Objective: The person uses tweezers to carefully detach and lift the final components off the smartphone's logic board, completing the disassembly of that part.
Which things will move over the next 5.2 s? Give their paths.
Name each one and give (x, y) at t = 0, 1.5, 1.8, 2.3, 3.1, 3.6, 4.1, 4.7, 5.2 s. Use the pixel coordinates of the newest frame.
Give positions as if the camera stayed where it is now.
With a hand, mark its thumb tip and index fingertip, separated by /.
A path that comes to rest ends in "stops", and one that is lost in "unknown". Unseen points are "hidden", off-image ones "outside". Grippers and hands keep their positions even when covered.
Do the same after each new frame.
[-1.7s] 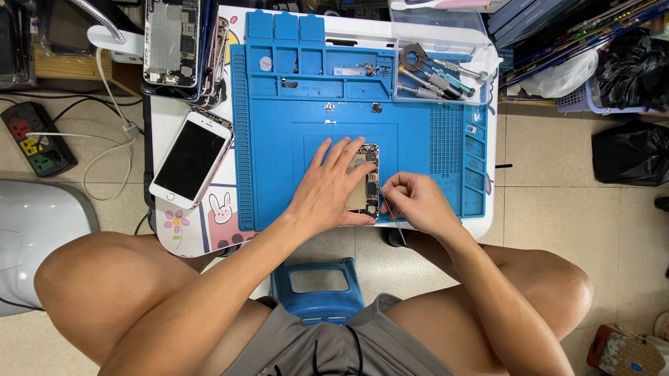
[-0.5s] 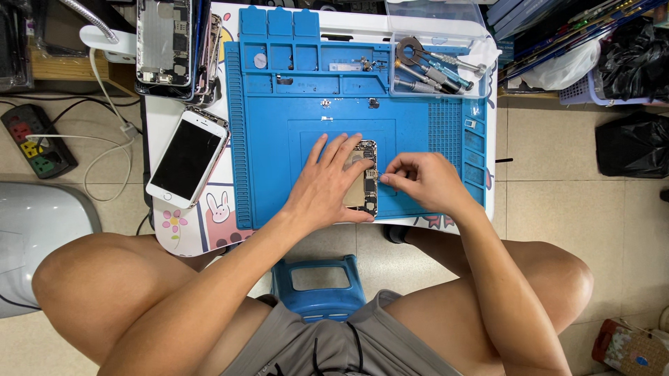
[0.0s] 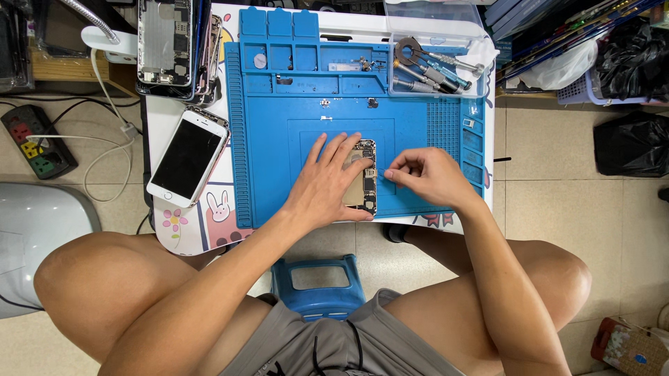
curved metal tweezers: (406, 171) (394, 185) (395, 187) (396, 187) (393, 185) (400, 178) (398, 172) stops
right hand: (391, 174)/(390, 176) (381, 182)/(387, 190) (384, 184)/(384, 184) (384, 183)/(384, 186) (381, 181)/(381, 187) (385, 172)/(384, 179) (383, 178)/(380, 165) (385, 174)/(390, 170) (390, 175)/(385, 168)

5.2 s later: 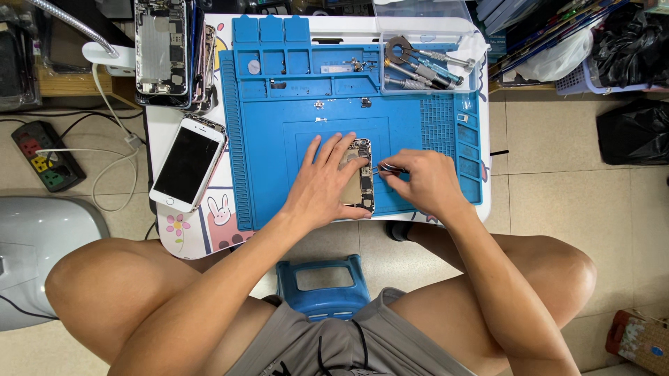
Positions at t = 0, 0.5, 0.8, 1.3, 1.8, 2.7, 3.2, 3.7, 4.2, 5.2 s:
curved metal tweezers: (393, 169) (394, 170) (404, 157) (405, 150) (399, 146) (399, 158) (417, 140) (509, 107) (500, 113) (487, 110)
gold phone's SIM tray: (376, 169) (378, 170) (374, 166) (364, 160) (355, 157) (351, 158) (379, 138) (483, 95) (475, 118) (472, 122)
left hand: (374, 218)/(365, 162) (374, 217)/(365, 162) (375, 172)/(372, 159) (367, 171)/(373, 171) (354, 167)/(360, 175) (351, 163)/(357, 170) (346, 168)/(349, 175) (350, 177)/(347, 186) (353, 182)/(348, 181) (208, 65)/(167, 37)
right hand: (386, 172)/(380, 166) (385, 177)/(388, 172) (383, 172)/(380, 167) (370, 154)/(370, 144) (361, 157)/(362, 147) (361, 157)/(362, 156) (394, 136)/(387, 128) (498, 104)/(488, 99) (489, 122)/(483, 117) (458, 114)/(466, 119)

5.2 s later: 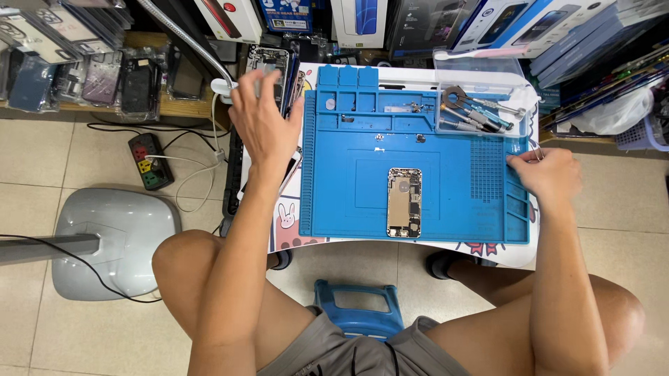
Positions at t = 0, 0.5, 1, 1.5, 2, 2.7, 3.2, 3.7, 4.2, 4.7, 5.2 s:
curved metal tweezers: (538, 156) (554, 165) (528, 188) (467, 172) (463, 173) (456, 171) (439, 161) (435, 165) (443, 164) (452, 160) (460, 156)
silver SIM tray: (519, 159) (522, 160) (487, 169) (427, 162) (421, 159) (419, 160) hidden hidden hidden hidden hidden
open silver phone housing: (268, 79) (274, 82) (308, 87) (404, 151) (397, 151) (395, 154) (411, 166) (410, 169) (416, 169) (418, 171) (338, 98)
left hand: (302, 98)/(279, 76) (288, 104)/(259, 69) (318, 128)/(299, 93) (413, 190)/(389, 145) (417, 186)/(380, 130) (414, 190)/(377, 130) (415, 212)/(405, 154) (415, 215)/(407, 161) (418, 216)/(409, 162) (416, 219)/(407, 165) (341, 136)/(315, 87)
right hand: (509, 157)/(517, 162) (523, 164)/(525, 168) (479, 171)/(486, 171) (430, 165)/(424, 168) (424, 160)/(419, 164) (426, 161)/(414, 168) (423, 174)/(404, 137) (411, 184)/(401, 145) (420, 180)/(406, 144) (411, 175)/(415, 165) (438, 154)/(433, 134)

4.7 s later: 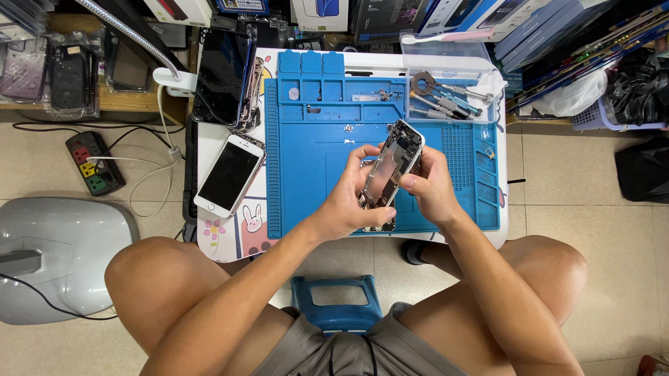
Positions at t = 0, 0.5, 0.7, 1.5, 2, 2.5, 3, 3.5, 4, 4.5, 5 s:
curved metal tweezers: (429, 153) (436, 150) (442, 155) (471, 152) (447, 161) (446, 160) (440, 165) stops
open silver phone housing: (392, 166) (301, 91) (226, 70) (219, 77) stops
blue precision screwdriver: (457, 102) (457, 102) (457, 102) (457, 102) (457, 102) (457, 102) (457, 102) (457, 102) (466, 102) (485, 111) (426, 163)
left hand: (393, 216)/(380, 159) (307, 133)/(273, 78) (248, 101)/(200, 57) (348, 151)/(346, 151) (385, 238)/(391, 189) (379, 225)/(385, 176) (377, 226)/(388, 188) (377, 224)/(386, 191) (375, 223)/(383, 197) stops
right hand: (386, 174)/(389, 161) (412, 148)/(405, 125) (409, 151)/(405, 132) (450, 145)/(449, 140) (430, 162)/(429, 157) (433, 162)/(431, 156) (449, 130)/(450, 129) (459, 110)/(461, 104) (467, 106)/(468, 102) (477, 106)/(481, 103) (415, 166)/(423, 161)

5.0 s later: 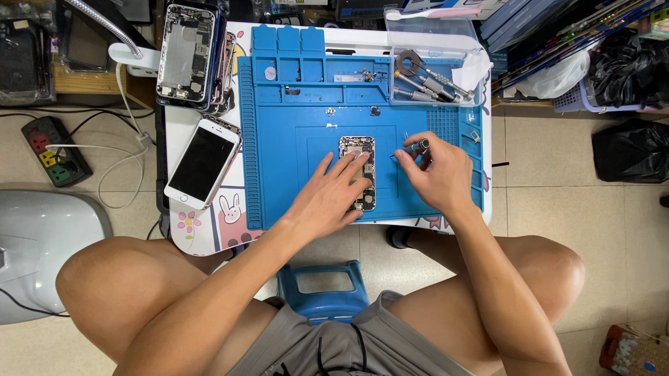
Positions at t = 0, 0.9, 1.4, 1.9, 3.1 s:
blue precision screwdriver: (412, 149) (401, 167) (397, 169) (390, 169) (382, 168)
right hand: (401, 153)/(409, 147) (382, 169)/(387, 167) (378, 170)/(384, 169) (378, 173)/(382, 152) (381, 160)/(382, 150)

